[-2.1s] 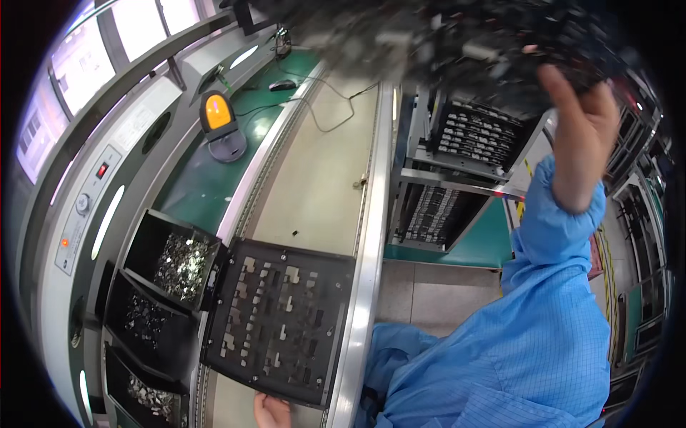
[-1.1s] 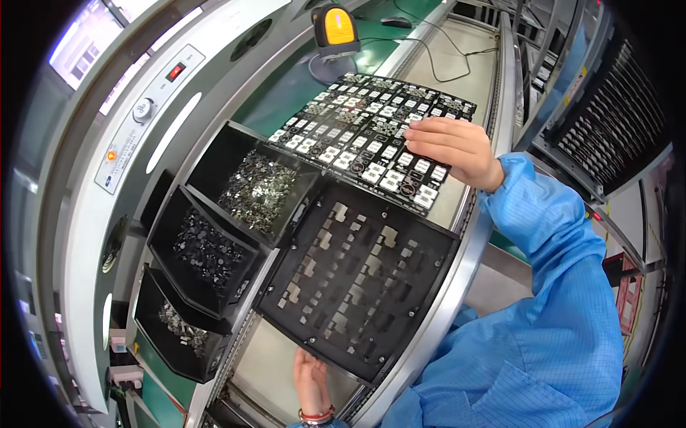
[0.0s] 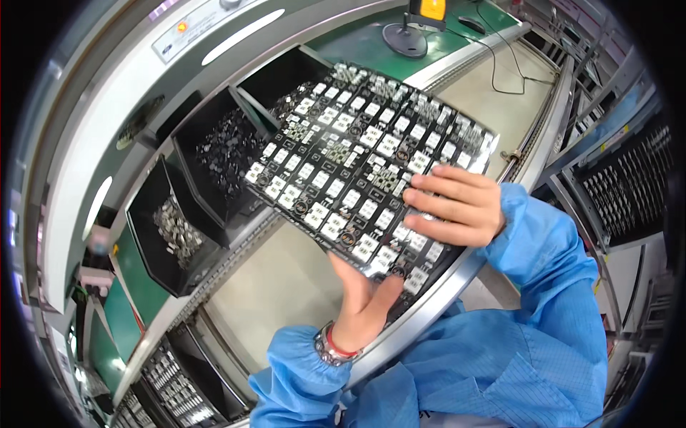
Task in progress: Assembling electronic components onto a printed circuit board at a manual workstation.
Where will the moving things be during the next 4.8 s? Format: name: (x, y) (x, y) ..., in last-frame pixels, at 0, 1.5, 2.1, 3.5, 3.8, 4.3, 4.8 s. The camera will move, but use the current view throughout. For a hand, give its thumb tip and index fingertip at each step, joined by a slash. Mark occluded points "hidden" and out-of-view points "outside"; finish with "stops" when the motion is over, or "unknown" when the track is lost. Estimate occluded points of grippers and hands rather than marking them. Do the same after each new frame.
black printed circuit board panel: (364, 171) (381, 220) (378, 229) (371, 236) stops
left hand: (397, 278)/(340, 222) (377, 317)/(375, 284) (397, 320)/(382, 287) (297, 242)/(292, 220) (298, 244)/(304, 221) (298, 243)/(307, 220) (316, 293)/(274, 256)
right hand: (433, 218)/(413, 215) (446, 176)/(445, 164) (453, 266)/(426, 234) (422, 194)/(414, 186) (348, 181)/(332, 170) (337, 179)/(344, 176) (375, 150)/(371, 141)

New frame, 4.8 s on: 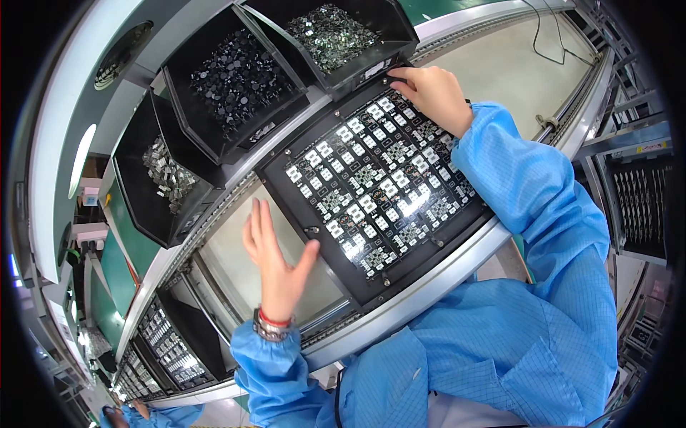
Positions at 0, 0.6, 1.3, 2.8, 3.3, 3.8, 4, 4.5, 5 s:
small round black component: hidden hidden hidden (271, 168) (307, 162) (314, 160) (317, 159) (309, 163) (301, 168)
left hand: (311, 243)/(264, 202) (337, 268)/(289, 217) (254, 113)/(253, 106) (273, 168)/(277, 153) (303, 168)/(309, 144) (308, 162)/(316, 149) (313, 163)/(320, 151) (307, 161)/(325, 146) (246, 106)/(246, 103)
right hand: (393, 83)/(389, 73) (377, 49)/(371, 42) (321, 64)/(317, 61) (334, 162)/(328, 153) (328, 53)/(329, 49) (337, 62)/(332, 58) (346, 66)/(339, 66) (351, 51)/(342, 51) (347, 43)/(341, 41)

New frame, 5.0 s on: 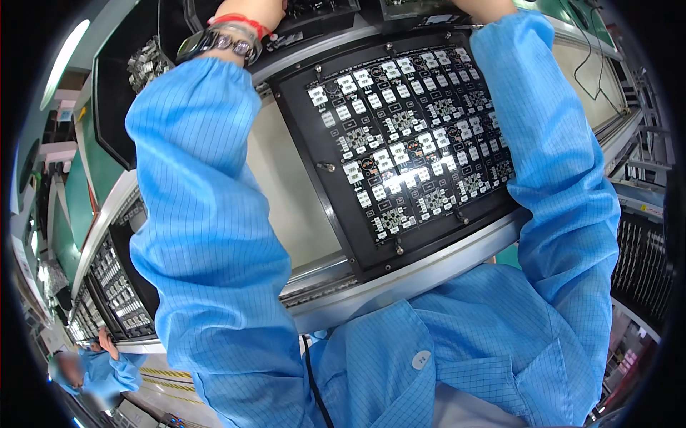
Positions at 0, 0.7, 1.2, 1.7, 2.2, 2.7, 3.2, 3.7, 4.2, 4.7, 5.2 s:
small round black component: hidden hidden (318, 105) (359, 170) (366, 162) (366, 163) (363, 166) stops
left hand: (276, 9)/(275, 8) outside (307, 116)/(319, 96) (349, 178)/(361, 164) (347, 170)/(367, 154) (353, 172)/(368, 157) (347, 179)/(372, 159) outside outside outside outside
right hand: outside (386, 170)/(368, 158) (386, 160)/(366, 141) outside outside outside outside (367, 82)/(370, 76) (395, 46)/(405, 34) outside outside

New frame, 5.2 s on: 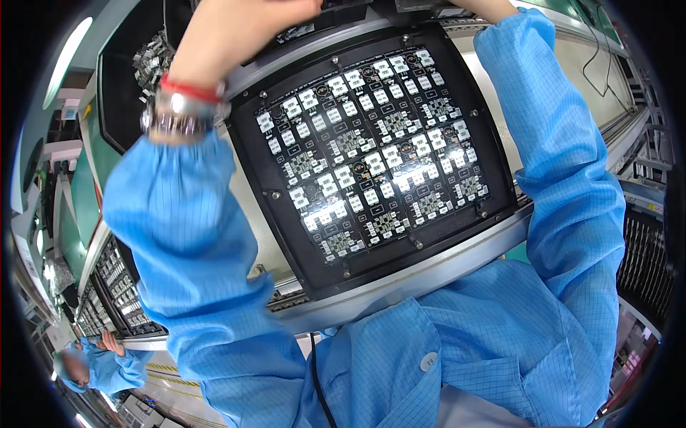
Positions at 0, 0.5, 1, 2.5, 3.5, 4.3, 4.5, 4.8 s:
small round black component: hidden hidden hidden hidden hidden (339, 145) (362, 162) (360, 162)
left hand: (313, 7)/outside (305, 94)/(314, 75) (310, 94)/(328, 76) outside (215, 18)/(215, 21) (319, 152)/(330, 135) (349, 169)/(361, 157) (349, 166)/(362, 155)
right hand: outside outside outside (491, 190)/(491, 193) (384, 166)/(370, 166) (382, 81)/(369, 58) outside outside

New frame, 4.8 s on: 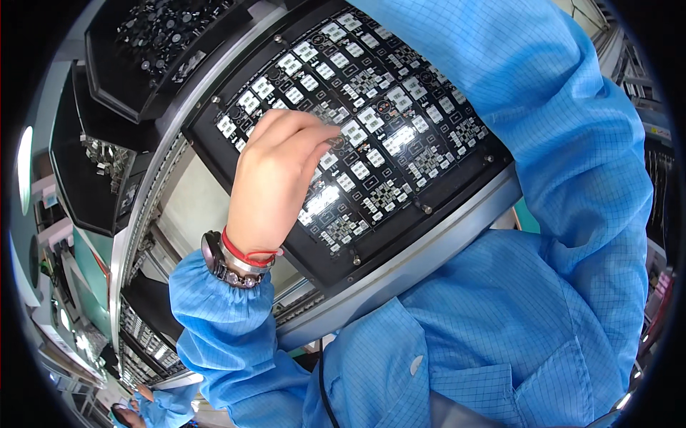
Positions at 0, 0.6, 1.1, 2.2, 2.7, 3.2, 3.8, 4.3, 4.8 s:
small round black component: (334, 140) (331, 149) (332, 156) stops
small round black component: hidden hidden hidden hidden (277, 54) (307, 45) (314, 45) (318, 42) (321, 48)
left hand: (322, 148)/(333, 133) (319, 173)/(330, 146) (276, 152)/(298, 91) (176, 2)/outside (277, 59)/(284, 42) (300, 52)/(302, 41) (301, 58)/(306, 48) (295, 58)/(301, 47) (252, 23)/(267, 3)
right hand: outside outside outside (315, 46)/(300, 36) outside outside outside outside outside

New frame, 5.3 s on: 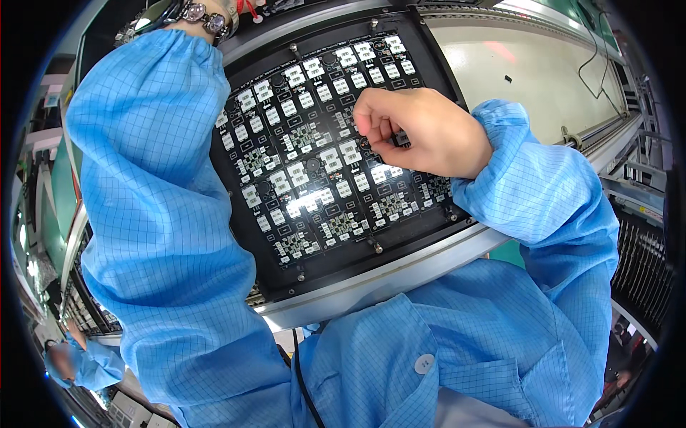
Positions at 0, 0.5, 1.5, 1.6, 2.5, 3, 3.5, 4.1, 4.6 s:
left hand: outside (307, 49)/(335, 32) (349, 148)/(355, 129) (347, 151)/(354, 133) (344, 160)/(353, 143) (348, 8)/outside outside outside (376, 30)/(392, 28)
right hand: (386, 147)/(379, 128) outside outside outside outside (431, 6)/outside (386, 53)/(375, 46) (387, 55)/(376, 39) outside

